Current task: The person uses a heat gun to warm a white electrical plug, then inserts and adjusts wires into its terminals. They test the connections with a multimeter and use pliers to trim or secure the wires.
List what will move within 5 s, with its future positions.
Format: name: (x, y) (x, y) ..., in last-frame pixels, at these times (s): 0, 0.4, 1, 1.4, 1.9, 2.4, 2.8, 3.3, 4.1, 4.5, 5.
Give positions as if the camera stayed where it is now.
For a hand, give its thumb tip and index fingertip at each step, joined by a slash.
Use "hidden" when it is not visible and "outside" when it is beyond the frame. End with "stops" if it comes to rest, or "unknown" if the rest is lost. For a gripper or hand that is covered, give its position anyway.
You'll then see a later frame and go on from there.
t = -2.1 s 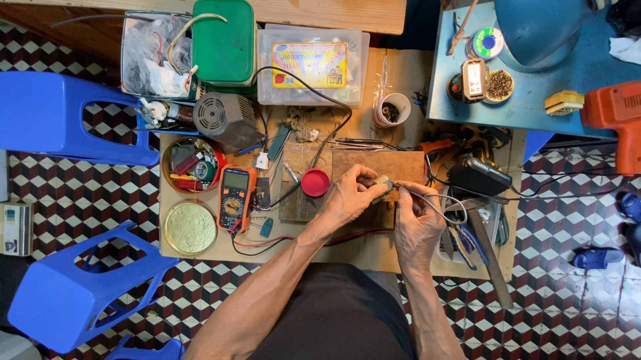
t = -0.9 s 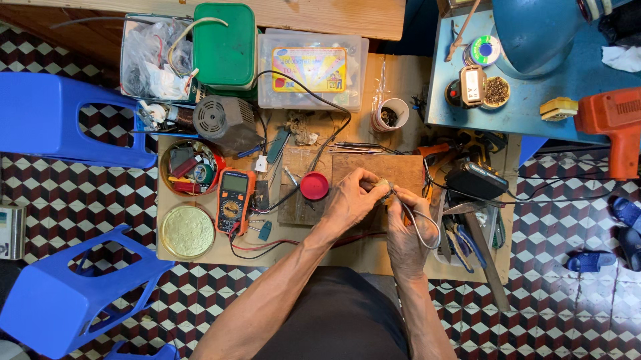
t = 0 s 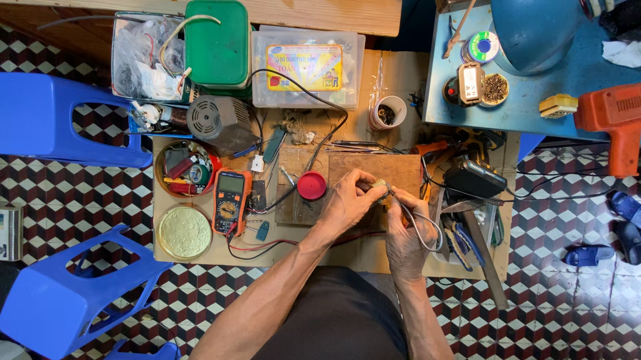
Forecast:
looped white wire: (423, 225) (399, 232) (389, 238) (418, 228) (423, 223) (430, 203) (444, 200) (444, 206) (419, 221) (388, 233) (411, 236)
right hand: (395, 200)/(398, 197) (385, 203)/(388, 198) (383, 202)/(385, 197) (392, 200)/(396, 196) (392, 201)/(395, 196) (396, 185)/(398, 182) (404, 186)/(405, 186) (402, 192)/(403, 191) (392, 195)/(393, 190) (381, 199)/(384, 194) (387, 201)/(391, 197)

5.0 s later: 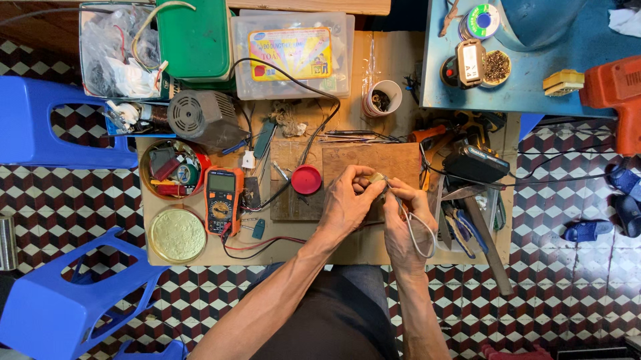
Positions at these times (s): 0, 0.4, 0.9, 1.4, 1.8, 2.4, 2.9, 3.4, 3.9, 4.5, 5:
looped white wire: (416, 229) (429, 220) (433, 218) (416, 220) (432, 213) (450, 175) (443, 195) (401, 228) (454, 169) (428, 217) (455, 187)
right hand: (389, 194)/(393, 189) (391, 192)/(395, 191) (393, 192)/(396, 190) (388, 190)/(391, 185) (393, 188)/(396, 186) (398, 175)/(402, 175) (394, 183)/(397, 182) (383, 189)/(386, 187) (400, 177)/(403, 175) (389, 188)/(393, 183) (398, 181)/(400, 178)

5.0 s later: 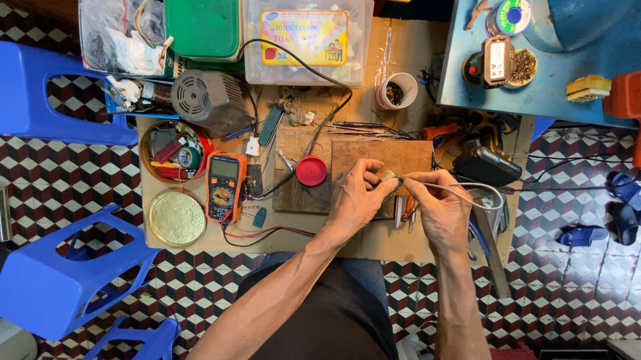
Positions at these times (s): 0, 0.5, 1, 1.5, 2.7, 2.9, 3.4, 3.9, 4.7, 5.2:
small cream and gray plug connector: (388, 177) (386, 176) (386, 177) (385, 179) (373, 186) (393, 180) (418, 157) (418, 152) stops
looped white wire: (469, 191) (469, 184) (461, 205) (451, 220) (461, 221) (460, 214) (475, 210) (473, 211) (461, 214) (460, 214)
left hand: (396, 182)/(377, 166) (395, 183)/(378, 166) (395, 183)/(377, 169) (392, 184)/(376, 169) (377, 194)/(364, 176) (388, 194)/(381, 169) (411, 175)/(408, 144) (414, 164)/(411, 140) (409, 160)/(401, 131) (407, 164)/(403, 135)
right hand: (410, 181)/(412, 178) (410, 183)/(412, 178) (406, 187)/(409, 184) (404, 189)/(408, 189) (417, 199)/(408, 192) (413, 188)/(402, 177) (436, 170)/(432, 154) (436, 169)/(433, 153) (432, 167)/(432, 151) (430, 168)/(431, 151)

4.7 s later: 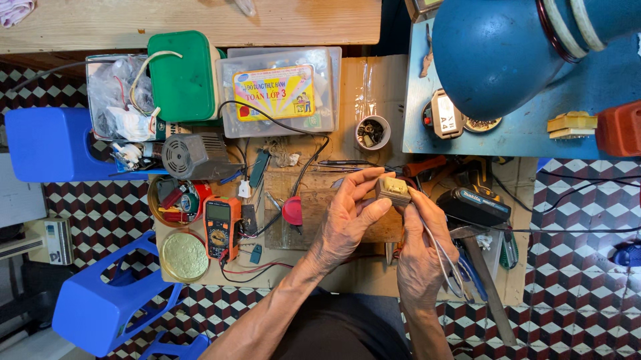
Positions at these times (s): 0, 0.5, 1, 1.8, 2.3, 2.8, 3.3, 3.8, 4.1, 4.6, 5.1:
small cream and gray plug connector: (393, 190) (391, 191) (390, 192) (390, 194) (389, 197) (386, 198) (389, 201) (392, 202) (387, 202) stops
looped white wire: (444, 262) (443, 261) (446, 262) (442, 263) (441, 266) (441, 265) (446, 263) (450, 258) (445, 254) (439, 245) (439, 245)
left hand: (385, 203)/(380, 171) (382, 208)/(380, 177) (383, 212)/(377, 171) (380, 213)/(379, 160) (379, 217)/(379, 162) (373, 216)/(377, 164) (371, 215)/(382, 166) (372, 218)/(388, 181) stops
right hand: (410, 210)/(411, 192) (409, 211)/(410, 192) (407, 210)/(407, 191) (408, 212)/(408, 193) (407, 214)/(406, 198) (407, 214)/(404, 197) (410, 214)/(405, 203) (410, 215)/(411, 206) (408, 211)/(402, 194) (395, 210)/(396, 194) (396, 211)/(396, 195)

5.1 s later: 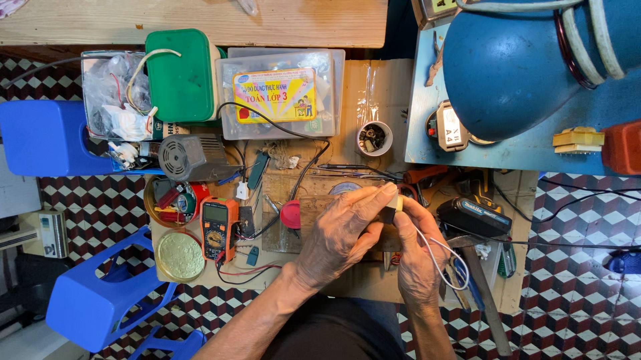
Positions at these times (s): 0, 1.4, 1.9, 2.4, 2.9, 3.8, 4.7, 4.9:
looped white wire: (444, 255) (442, 267) (440, 268) (439, 261) (438, 265) (438, 261) (453, 252) (452, 256)
left hand: (382, 226)/(389, 189) (377, 229)/(377, 193) (376, 227)/(369, 194) (378, 226)/(370, 193) (379, 232)/(375, 200) (388, 225)/(386, 190) (375, 216)/(371, 197) (376, 218)/(372, 198)
right hand: (401, 219)/(401, 202) (389, 227)/(397, 210) (388, 226)/(398, 207) (387, 226)/(395, 208) (393, 228)/(395, 205) (398, 223)/(397, 198) (407, 215)/(394, 196) (408, 216)/(395, 196)

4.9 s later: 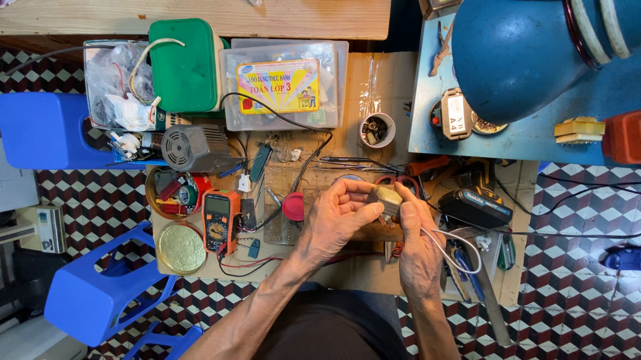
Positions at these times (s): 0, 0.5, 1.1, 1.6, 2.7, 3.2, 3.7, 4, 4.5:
small cream and gray plug connector: (386, 199) (386, 200) (384, 203) (386, 205) (365, 216) (368, 212) (369, 208) (370, 206) (370, 200)
looped white wire: (452, 246) (453, 245) (449, 246) (451, 247) (435, 262) (449, 251) (427, 252) (425, 253) (423, 244)
left hand: (378, 209)/(373, 189) (379, 211)/(373, 191) (388, 219)/(377, 193) (393, 222)/(379, 193) (366, 226)/(362, 203) (369, 221)/(365, 201) (371, 217)/(366, 199) (370, 214)/(364, 197) (372, 209)/(366, 193)
right hand: (410, 206)/(397, 187) (411, 207)/(398, 188) (409, 207)/(392, 191) (411, 213)/(393, 193) (402, 230)/(393, 221) (396, 225)/(400, 211) (380, 220)/(384, 211) (380, 218)/(384, 211) (382, 211)/(385, 205)

